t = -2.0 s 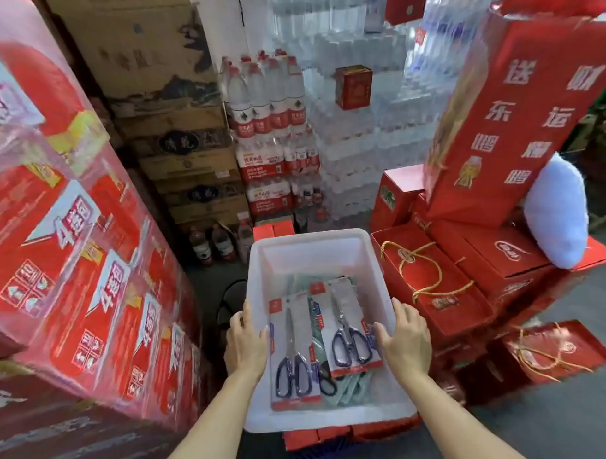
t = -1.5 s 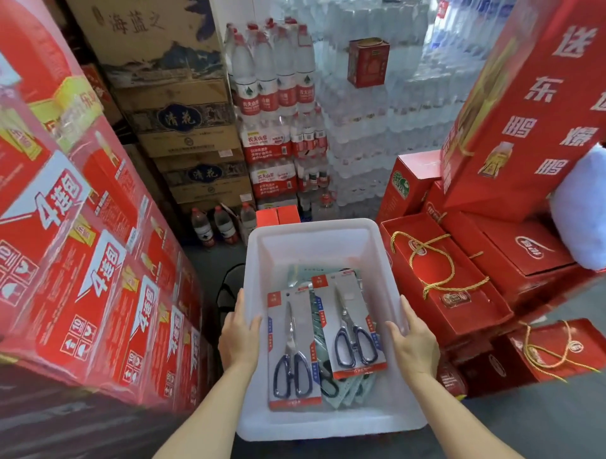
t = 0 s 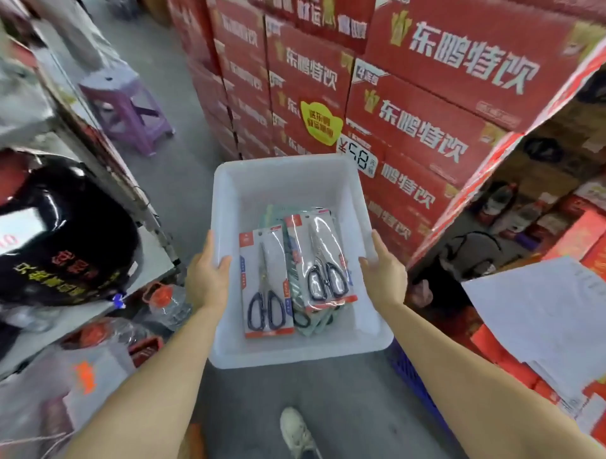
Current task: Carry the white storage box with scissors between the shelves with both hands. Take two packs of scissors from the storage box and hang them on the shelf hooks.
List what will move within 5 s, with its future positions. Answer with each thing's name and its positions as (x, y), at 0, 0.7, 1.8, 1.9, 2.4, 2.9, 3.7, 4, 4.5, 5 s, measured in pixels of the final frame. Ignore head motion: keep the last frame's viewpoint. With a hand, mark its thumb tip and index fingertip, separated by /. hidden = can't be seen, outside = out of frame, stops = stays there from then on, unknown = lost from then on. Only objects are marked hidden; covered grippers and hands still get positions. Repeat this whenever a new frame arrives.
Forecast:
white plastic storage box: (295, 260) (225, 141) (144, 60) (138, 56) (113, 42) (100, 27) (102, 55) (104, 62) stops
red and white scissors pack: (265, 281) (265, 281) (265, 281) (265, 281) (265, 281) (265, 281) (265, 281) (265, 281) (265, 281) (102, 82)
red and white scissors pack: (320, 259) (320, 259) (320, 259) (320, 259) (320, 259) (320, 259) (320, 259) (320, 259) (320, 259) (116, 70)
left hand: (225, 256)/(208, 231) (172, 150)/(154, 133) (105, 68)/(87, 59) (100, 64)/(82, 56) (77, 46)/(62, 39) (69, 31)/(55, 24) (76, 61)/(66, 56) (80, 67)/(69, 63) (86, 69)/(76, 61) (109, 80)/(94, 82)
right hand: (364, 255)/(378, 227) (277, 130)/(281, 108) (178, 47)/(179, 35) (170, 44)/(171, 32) (143, 31)/(145, 22) (128, 17)/(130, 9) (125, 47)/(127, 41) (127, 54)/(128, 48) (122, 56)/(119, 49) (114, 70)/(125, 65)

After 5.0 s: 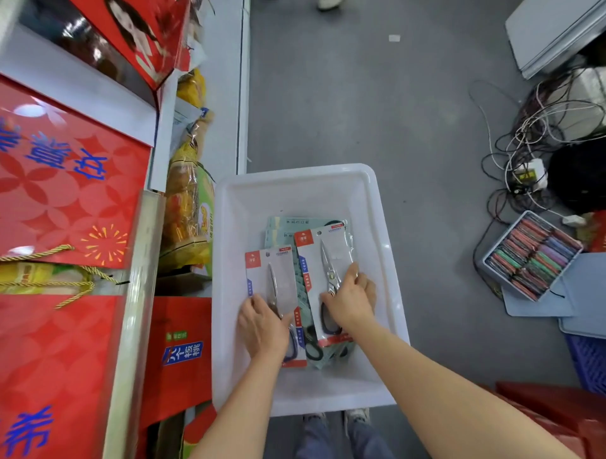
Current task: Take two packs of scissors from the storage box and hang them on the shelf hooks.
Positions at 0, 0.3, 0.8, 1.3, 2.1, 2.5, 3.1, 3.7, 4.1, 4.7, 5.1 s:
red and white scissors pack: (275, 303) (286, 299) (291, 306) (234, 259) hidden hidden hidden hidden hidden hidden hidden
red and white scissors pack: (328, 281) (332, 282) (339, 294) (322, 242) hidden hidden hidden hidden hidden hidden hidden
left hand: (293, 309)/(255, 291) (302, 309)/(265, 283) (271, 304)/(267, 295) (198, 266)/(166, 234) unknown
right hand: (323, 289)/(359, 261) (338, 292)/(353, 257) (347, 283)/(366, 255) (326, 226)/(359, 188) unknown

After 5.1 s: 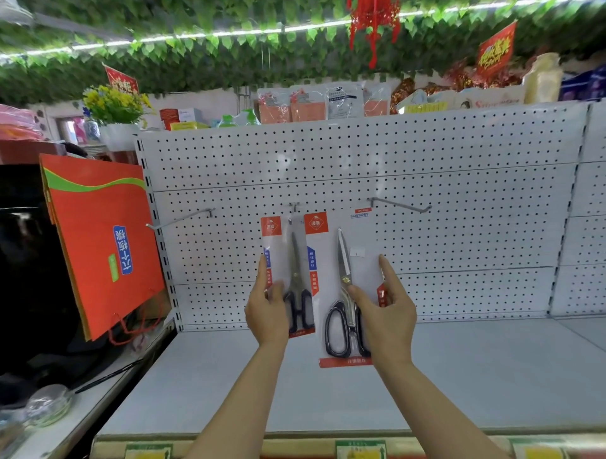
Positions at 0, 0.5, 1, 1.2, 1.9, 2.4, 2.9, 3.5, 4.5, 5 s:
red and white scissors pack: (289, 274) (256, 287) (256, 287) (256, 287) (256, 287) hidden hidden hidden hidden hidden
red and white scissors pack: (344, 287) (298, 287) (296, 282) (296, 277) (297, 262) stops
left hand: (278, 281)/(261, 256) (272, 224)/(258, 204) (297, 239)/(277, 211) (297, 236)/(277, 210) (295, 232)/(279, 204) (299, 238)/(282, 205) (304, 279)/(277, 243) (515, 408)/(497, 345) outside outside
right hand: (347, 284)/(378, 255) (302, 282)/(330, 253) (301, 280)/(326, 255) (319, 279)/(325, 254) (320, 274)/(324, 249) (318, 275)/(323, 253) (358, 305)/(370, 280) (575, 426)/(601, 386) outside outside

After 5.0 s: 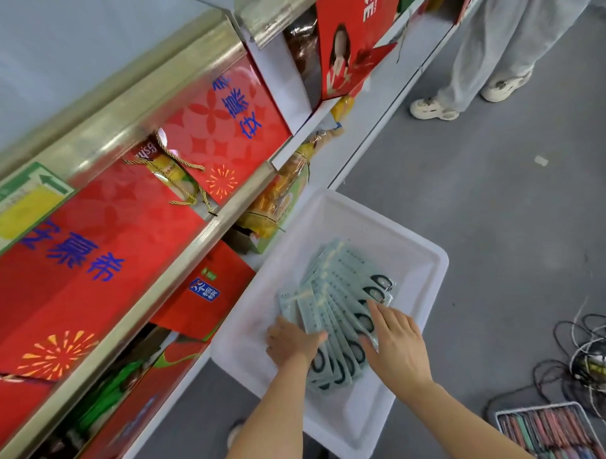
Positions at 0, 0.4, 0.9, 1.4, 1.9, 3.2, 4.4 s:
pale green scissors pack: (295, 317) (283, 318) (240, 330) (149, 314) outside hidden hidden
pale green scissors pack: (315, 326) (315, 326) (304, 336) (267, 341) (2, 329) hidden hidden
left hand: (328, 329)/(279, 319) (285, 321)/(271, 312) (244, 334)/(201, 297) (154, 317)/(51, 292) unknown
right hand: (364, 340)/(371, 306) (333, 352)/(332, 328) (309, 352)/(301, 309) (293, 308)/(285, 285) (100, 217)/(75, 148) unknown

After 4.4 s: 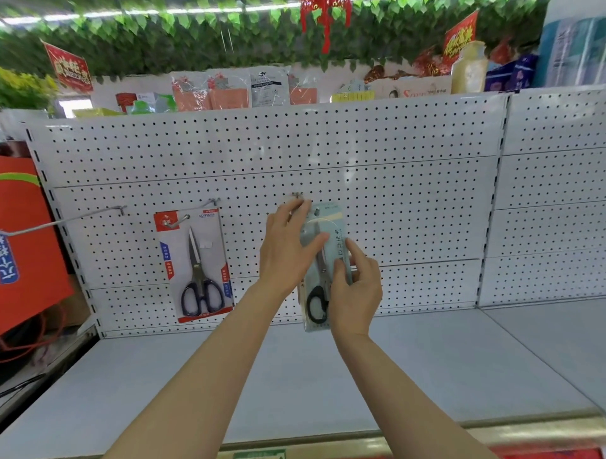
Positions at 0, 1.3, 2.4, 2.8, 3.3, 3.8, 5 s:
pale green scissors pack: (324, 266) (329, 240) stops
pale green scissors pack: hidden hidden outside outside outside outside (425, 447)
left hand: (324, 228)/(306, 196) (399, 287)/(374, 226) outside outside outside outside (407, 424)/(363, 376)
right hand: (343, 259)/(347, 237) (451, 302)/(458, 264) outside outside outside outside outside/(537, 413)

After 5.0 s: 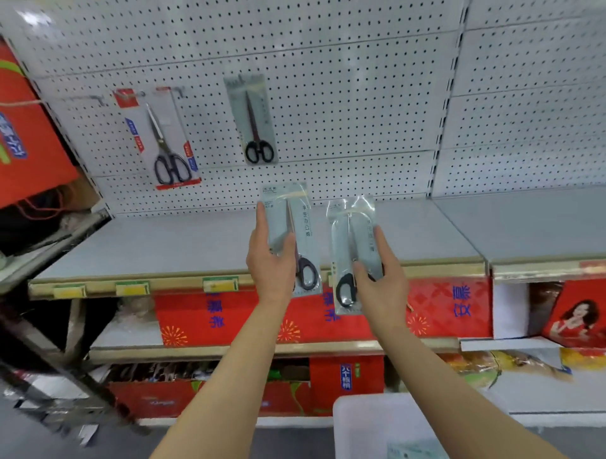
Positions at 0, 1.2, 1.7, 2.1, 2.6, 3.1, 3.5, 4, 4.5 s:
pale green scissors pack: (292, 238) (244, 126) (226, 118) hidden hidden hidden hidden hidden hidden
pale green scissors pack: (354, 254) (278, 138) (244, 123) (246, 130) (250, 121) (248, 123) (248, 123) hidden hidden
left hand: (288, 231)/(257, 199) (248, 124)/(221, 97) (212, 96)/(198, 73) (252, 104)/(236, 71) (254, 108)/(238, 74) (251, 112)/(233, 66) (332, 158)/(320, 108) (419, 373)/(411, 334) outside
right hand: (358, 259)/(376, 223) (283, 144)/(297, 107) (251, 127)/(266, 95) (249, 131)/(265, 105) (253, 135)/(268, 109) (289, 131)/(308, 101) (385, 164)/(411, 121) (499, 362)/(520, 329) outside/(500, 443)

